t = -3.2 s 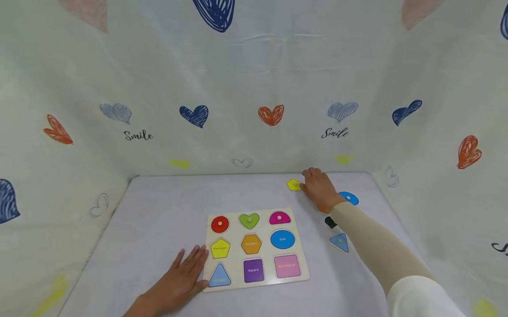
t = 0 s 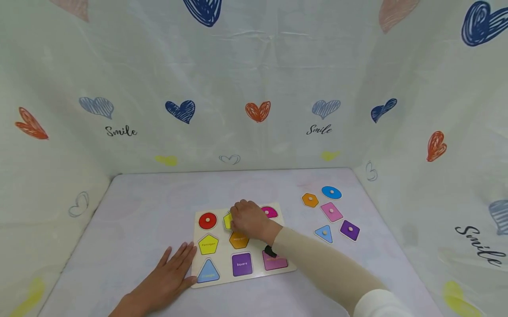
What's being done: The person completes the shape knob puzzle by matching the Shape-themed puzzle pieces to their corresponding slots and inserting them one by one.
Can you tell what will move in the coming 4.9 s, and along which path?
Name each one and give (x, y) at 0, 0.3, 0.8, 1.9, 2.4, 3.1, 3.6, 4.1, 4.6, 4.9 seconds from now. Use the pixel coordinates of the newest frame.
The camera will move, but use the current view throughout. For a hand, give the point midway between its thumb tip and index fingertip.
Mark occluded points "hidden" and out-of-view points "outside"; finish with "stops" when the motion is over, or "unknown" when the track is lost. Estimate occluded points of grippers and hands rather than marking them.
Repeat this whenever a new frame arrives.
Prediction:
yellow pentagon puzzle piece: (229, 221) (217, 234) (208, 243) stops
right hand: (231, 221) (220, 233) (209, 243) (204, 244) (204, 244) (204, 242) (232, 222) (268, 206) (295, 198) (306, 196)

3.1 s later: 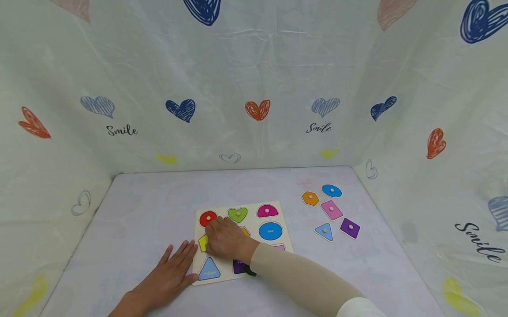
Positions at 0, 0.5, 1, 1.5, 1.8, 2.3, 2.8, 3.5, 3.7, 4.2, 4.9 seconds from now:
orange hexagon puzzle piece: (310, 198) (310, 198) (310, 198) (310, 198) (310, 198) (310, 198) (308, 198) (309, 198) (309, 198) (307, 198) (293, 197)
right hand: (205, 240) (233, 220) (268, 204) (295, 197) (306, 195) (312, 196) (311, 198) (311, 199) (312, 199) (311, 199) (298, 198)

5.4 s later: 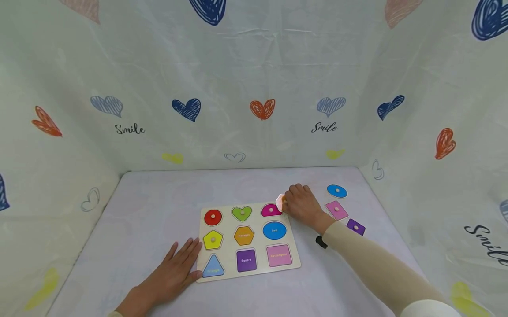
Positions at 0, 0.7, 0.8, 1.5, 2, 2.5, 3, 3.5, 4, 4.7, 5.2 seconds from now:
orange hexagon puzzle piece: (282, 203) (257, 220) (254, 224) (240, 235) stops
right hand: (286, 204) (260, 220) (257, 223) (244, 234) (242, 234) (243, 234) (243, 234) (243, 234) (250, 223) (304, 193) (329, 186)

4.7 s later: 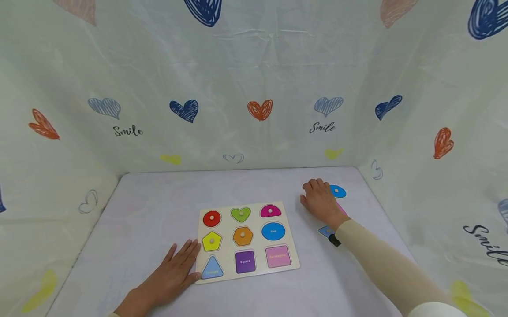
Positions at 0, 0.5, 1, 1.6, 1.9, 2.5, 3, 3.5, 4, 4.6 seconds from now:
blue oval puzzle piece: (337, 191) (337, 191) (337, 191) (332, 190) (332, 190) (324, 187) (309, 189) (290, 200) (274, 217) (270, 231)
right hand: (302, 193) (328, 186) (337, 190) (339, 192) (339, 192) (331, 190) (315, 191) (295, 201) (279, 218) (274, 231)

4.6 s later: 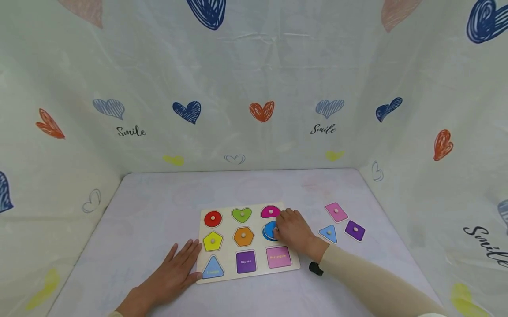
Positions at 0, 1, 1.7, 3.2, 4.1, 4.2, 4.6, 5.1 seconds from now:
light blue triangle puzzle piece: (329, 232) (329, 232) (329, 232) hidden (326, 231) (326, 231) (324, 231) (319, 230)
right hand: (275, 231) (272, 233) (273, 233) (306, 224) (331, 235) (331, 235) (328, 235) (324, 233)

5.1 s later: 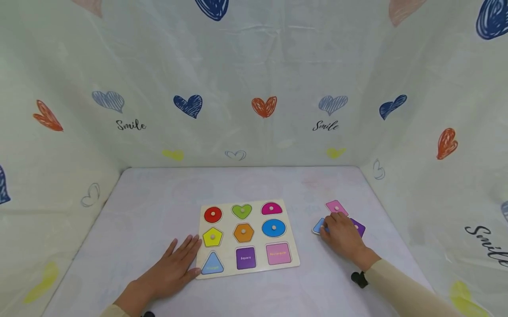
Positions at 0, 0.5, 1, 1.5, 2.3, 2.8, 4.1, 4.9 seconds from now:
light blue triangle puzzle piece: (319, 227) (301, 225) (275, 221) (251, 231) (211, 261) (208, 266) (207, 267) (211, 265)
right hand: (324, 231) (305, 227) (279, 224) (255, 232) (211, 258) (208, 264) (206, 264) (210, 256)

